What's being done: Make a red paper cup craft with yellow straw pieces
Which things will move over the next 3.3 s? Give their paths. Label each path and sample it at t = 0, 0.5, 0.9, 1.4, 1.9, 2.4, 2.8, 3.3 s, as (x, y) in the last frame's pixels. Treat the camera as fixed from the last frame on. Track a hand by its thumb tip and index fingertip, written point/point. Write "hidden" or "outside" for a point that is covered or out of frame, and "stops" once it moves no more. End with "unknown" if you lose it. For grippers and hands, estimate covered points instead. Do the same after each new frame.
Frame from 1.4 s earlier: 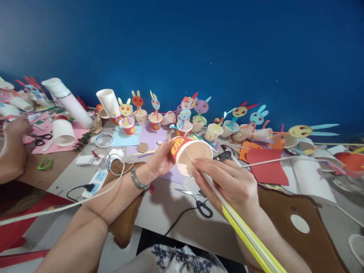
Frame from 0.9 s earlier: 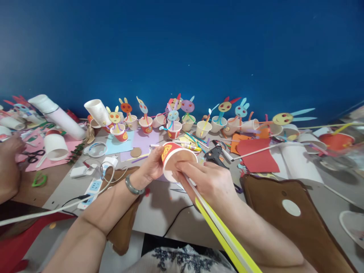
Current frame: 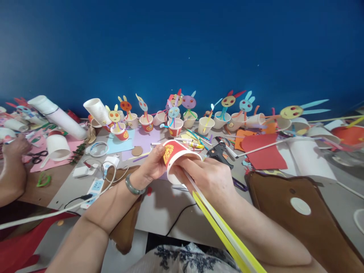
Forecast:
red paper cup: (181, 160) (180, 160) (181, 161) (180, 159) (179, 159) (179, 156) (178, 152) (179, 149)
yellow and white straw bundle: (219, 224) (212, 223) (210, 224) (207, 220) (202, 222) (200, 220) (200, 212) (215, 197)
left hand: (167, 142)/(180, 143) (167, 142)/(182, 142) (172, 142)/(181, 143) (175, 142)/(180, 142) (173, 140)/(179, 141) (169, 138)/(171, 146) (167, 139)/(169, 146) (169, 139)/(173, 147)
right hand: (184, 166)/(183, 172) (182, 165)/(182, 172) (182, 166)/(183, 175) (184, 164)/(181, 172) (185, 166)/(181, 172) (184, 161)/(181, 170) (181, 156)/(180, 163) (183, 154)/(180, 157)

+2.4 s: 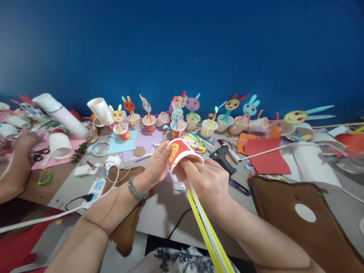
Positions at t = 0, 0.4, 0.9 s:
yellow and white straw bundle: (205, 224) (205, 217) (219, 201)
right hand: (188, 164)/(185, 173) (185, 158)/(184, 166) (187, 156)/(184, 159)

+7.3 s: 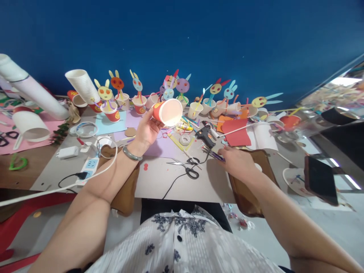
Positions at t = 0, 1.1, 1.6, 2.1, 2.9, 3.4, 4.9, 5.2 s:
red paper cup: (167, 112) (173, 128) (174, 129) (181, 140) (184, 147) (181, 138) (175, 126) (173, 127)
black thread snips: (216, 155) (194, 131) (197, 133) (200, 138) (203, 145) (201, 137) (197, 131) (202, 129)
left hand: (153, 106)/(157, 107) (180, 136)/(173, 119) (179, 140)/(176, 116) (181, 153)/(189, 126) (182, 160)/(198, 134) (184, 153)/(189, 125) (183, 137)/(174, 114) (183, 139)/(172, 116)
right hand: (217, 159)/(219, 157) (200, 135)/(200, 139) (192, 139)/(194, 137) unknown

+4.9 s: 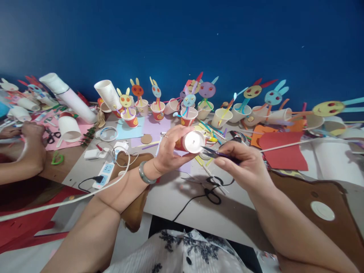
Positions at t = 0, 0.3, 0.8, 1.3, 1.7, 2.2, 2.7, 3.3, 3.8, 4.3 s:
red paper cup: (191, 142) (189, 143) (193, 149) (197, 150) (188, 143) (190, 149) (192, 150) stops
black thread snips: (219, 155) (227, 153) (213, 156) (230, 147) (225, 139) (212, 158) (211, 160) (210, 160) (208, 158) (212, 159)
left hand: (201, 155)/(190, 129) (202, 157)/(188, 131) (197, 148)/(191, 124) (203, 165)/(203, 136) (201, 155)/(188, 131) (201, 160)/(193, 133) (200, 158)/(194, 135) (203, 160)/(194, 135) (204, 161)/(194, 136) (205, 161)/(197, 137)
right hand: (210, 155)/(217, 158) (214, 153)/(220, 156) (190, 162)/(201, 150) (208, 158)/(221, 152) (217, 144)/(238, 153) (204, 160)/(212, 157) (203, 161)/(214, 162) (204, 161)/(214, 167) (205, 160)/(214, 166) (206, 161)/(217, 165)

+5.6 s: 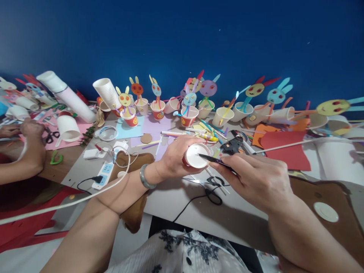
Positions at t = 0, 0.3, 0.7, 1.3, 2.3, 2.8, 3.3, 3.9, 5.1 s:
red paper cup: (196, 157) (197, 160) (198, 164) (198, 168) (191, 151) (179, 137) (184, 139) (190, 141) (202, 150)
yellow and white straw bundle: (209, 171) (209, 171) (209, 171) (209, 171) (209, 171) (209, 171) (209, 171) (284, 186) (246, 199)
black thread snips: (217, 162) (223, 164) (223, 166) (224, 171) (231, 145) (219, 148) hidden hidden hidden
left hand: (209, 169)/(205, 141) (210, 175)/(212, 145) (208, 180)/(217, 148) (206, 185)/(219, 156) (203, 170)/(194, 137) (169, 121)/(180, 123) unknown
right hand: (214, 163)/(226, 169) (216, 164)/(227, 168) (218, 167)/(228, 170) (219, 172)/(228, 173) (222, 150)/(232, 151) (215, 149)/(220, 148) (209, 173)/(213, 175) (226, 161)/(224, 160) (210, 158)/(208, 163)

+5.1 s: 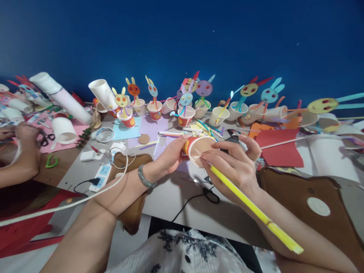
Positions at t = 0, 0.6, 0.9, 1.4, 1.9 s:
red paper cup: (199, 149) (200, 149) (200, 149) (201, 150) (206, 155)
yellow and white straw bundle: (242, 196) (248, 201) (249, 201) (246, 202) (245, 213)
left hand: (191, 135)/(195, 138) (191, 134)/(196, 138) (191, 133)/(196, 138) (193, 135)/(199, 139) (199, 139)/(197, 146)
right hand: (206, 157)/(204, 162) (207, 157)/(206, 164) (207, 157)/(206, 164) (206, 156)/(205, 164) (211, 159)/(211, 170)

